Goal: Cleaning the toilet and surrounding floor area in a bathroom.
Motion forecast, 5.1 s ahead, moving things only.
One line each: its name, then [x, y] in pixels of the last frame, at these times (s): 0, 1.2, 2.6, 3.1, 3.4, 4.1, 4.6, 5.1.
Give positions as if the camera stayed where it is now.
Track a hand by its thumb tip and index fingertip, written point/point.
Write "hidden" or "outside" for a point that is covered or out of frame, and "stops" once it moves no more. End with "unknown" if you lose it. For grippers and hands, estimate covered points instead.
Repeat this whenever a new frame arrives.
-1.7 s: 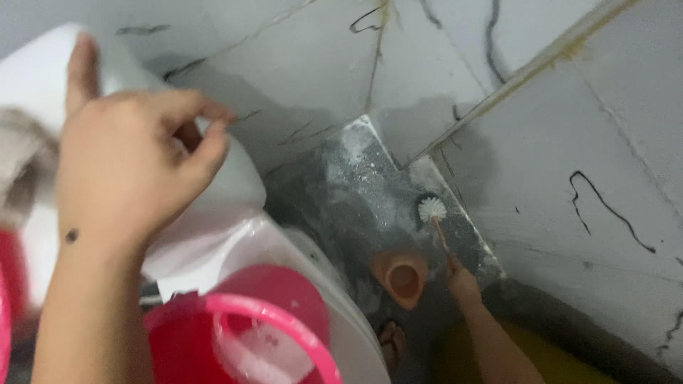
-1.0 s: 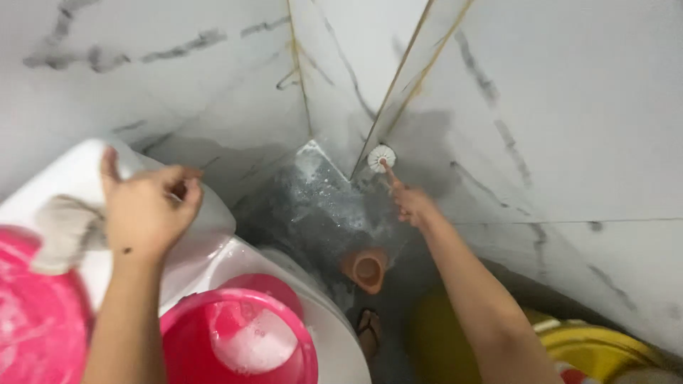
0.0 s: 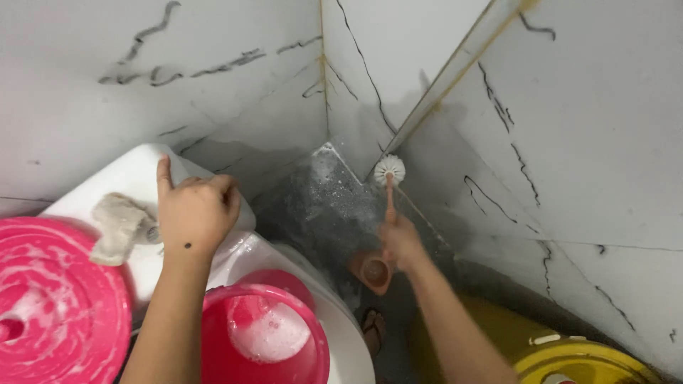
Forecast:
toilet brush with orange handle: [390, 194] [398, 178] [423, 225] [399, 183] [406, 197] [394, 179] [414, 195] [418, 191]
left hand: [234, 191]/[232, 195] [351, 180]/[357, 163] [358, 178]/[369, 163] [355, 176]/[370, 161] [348, 154]/[388, 134] [345, 129]/[393, 127] [348, 130]/[391, 124] [347, 143]/[387, 125]
right hand: [381, 224]/[381, 224] [404, 193]/[400, 196] [424, 255]/[428, 243] [406, 197]/[400, 198] [415, 211]/[408, 212] [397, 189]/[395, 190] [418, 215]/[413, 202] [423, 216]/[419, 205]

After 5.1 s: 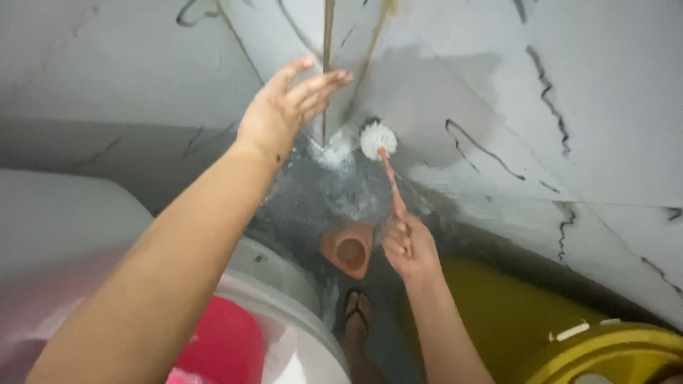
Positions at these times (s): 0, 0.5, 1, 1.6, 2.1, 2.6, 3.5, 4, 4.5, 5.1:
toilet brush with orange handle: [390, 174] [392, 169] [398, 173] [390, 192] [403, 211] [393, 218] [364, 158] [404, 195] [446, 190] [475, 197]
left hand: [281, 126]/[334, 93] [312, 145]/[338, 116] [303, 157]/[324, 129] [283, 97]/[336, 61] [280, 108]/[333, 80] [301, 119]/[356, 93] [301, 145]/[358, 127] [318, 155]/[374, 131] [347, 166]/[395, 138] [363, 193]/[414, 164]
right hand: [400, 205]/[393, 192] [406, 200]/[401, 195] [407, 189]/[401, 185] [397, 216]/[398, 211] [402, 239]/[406, 233] [387, 249]/[394, 238] [370, 174]/[372, 164] [412, 221]/[409, 235] [455, 232]/[448, 237] [491, 244]/[478, 240]

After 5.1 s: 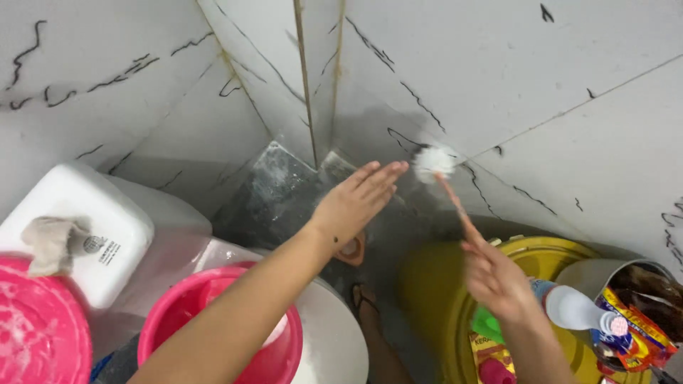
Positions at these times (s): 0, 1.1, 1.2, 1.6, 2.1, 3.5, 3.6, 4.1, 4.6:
toilet brush with orange handle: [452, 197] [425, 210] [420, 211] [436, 214] [505, 242] [447, 220] [459, 226] [394, 228] [341, 279]
left hand: [358, 208]/[392, 180] [385, 209]/[406, 184] [389, 208]/[408, 184] [385, 219]/[414, 186] [394, 235]/[438, 195] [373, 242]/[444, 191] [375, 246]/[437, 195] [289, 295]/[313, 245] outside
right hand: [473, 233]/[462, 231] [424, 221]/[418, 205] [421, 220]/[415, 206] [428, 226]/[434, 211] [488, 270]/[493, 272] [445, 220]/[434, 226] [455, 224]/[439, 231] [391, 264]/[391, 269] [352, 330]/[363, 332]

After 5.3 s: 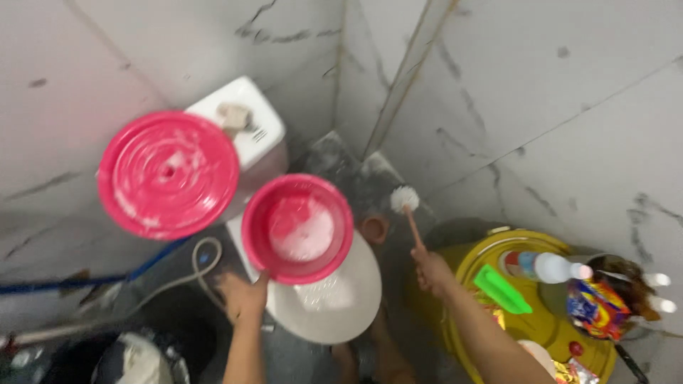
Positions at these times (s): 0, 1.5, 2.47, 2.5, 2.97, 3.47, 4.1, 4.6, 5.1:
toilet brush with orange handle: [412, 222] [386, 223] [392, 229] [390, 229] [399, 250] [396, 221] [369, 209] stops
pink bucket: [298, 228] [296, 251] [301, 254] [302, 254] [305, 250] [304, 249] hidden hidden outside
round pink bucket lid: [169, 173] [169, 173] [169, 173] [169, 173] [169, 173] [169, 173] [169, 173] [169, 173] [120, 180]
left hand: [266, 274]/[226, 270] [272, 296]/[264, 292] [278, 298]/[268, 290] [278, 299]/[269, 291] [282, 298]/[271, 288] [279, 293]/[274, 289] unknown
right hand: [412, 252]/[416, 262] [401, 259]/[406, 260] [397, 264]/[403, 261] [396, 262]/[402, 257] [406, 290]/[411, 284] [401, 235]/[407, 240] [382, 260]/[389, 258] [297, 226]/[301, 224] [172, 204]/[172, 195]

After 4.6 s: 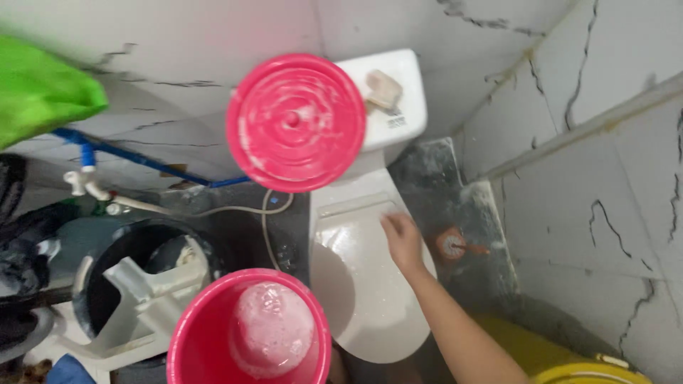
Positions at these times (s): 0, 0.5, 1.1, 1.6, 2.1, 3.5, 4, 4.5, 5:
pink bucket: hidden outside hidden hidden outside hidden hidden [178, 372] [225, 317]
round pink bucket lid: [296, 122] [274, 104] outside [69, 337] [96, 338] stops
small beige cleaning cloth: [383, 91] [383, 91] [383, 91] [383, 91] [383, 91] [383, 91] [383, 91] [359, 60] outside
white toilet lid: [368, 283] [368, 283] [368, 283] [368, 283] [368, 283] [368, 283] [341, 232] [317, 143] [317, 143]
right hand: [383, 222]/[386, 221] [303, 152]/[305, 143] outside [92, 343]/[83, 326] [293, 226]/[295, 215] [423, 297]/[426, 305] [429, 204]/[439, 223] [375, 58]/[391, 54] [322, 24]/[318, 11]

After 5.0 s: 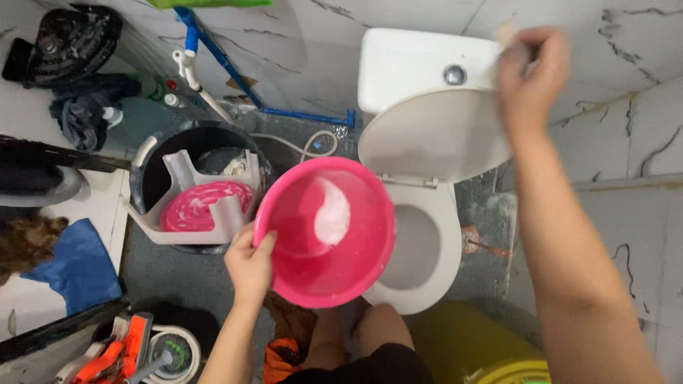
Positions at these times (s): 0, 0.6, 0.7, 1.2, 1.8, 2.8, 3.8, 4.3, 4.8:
pink bucket: [326, 231] [350, 294] [349, 302] [315, 291] [285, 310] [288, 293] [303, 285] [310, 269] [318, 251]
small beige cleaning cloth: [509, 41] [339, 274] [338, 292] [372, 228] [371, 202] [357, 262] [446, 206] [460, 179] [387, 112]
left hand: [272, 234]/[268, 229] [308, 305]/[304, 303] [307, 317]/[302, 314] [278, 319]/[264, 319] [251, 344]/[237, 343] [257, 324]/[244, 325] [265, 315]/[256, 316] unknown
right hand: [504, 61]/[508, 51] [343, 276]/[339, 269] [345, 294]/[343, 292] [377, 228]/[377, 219] [376, 214]/[368, 206] [359, 267]/[354, 261] [444, 209]/[442, 207] [465, 178]/[467, 182] [392, 120]/[389, 120]

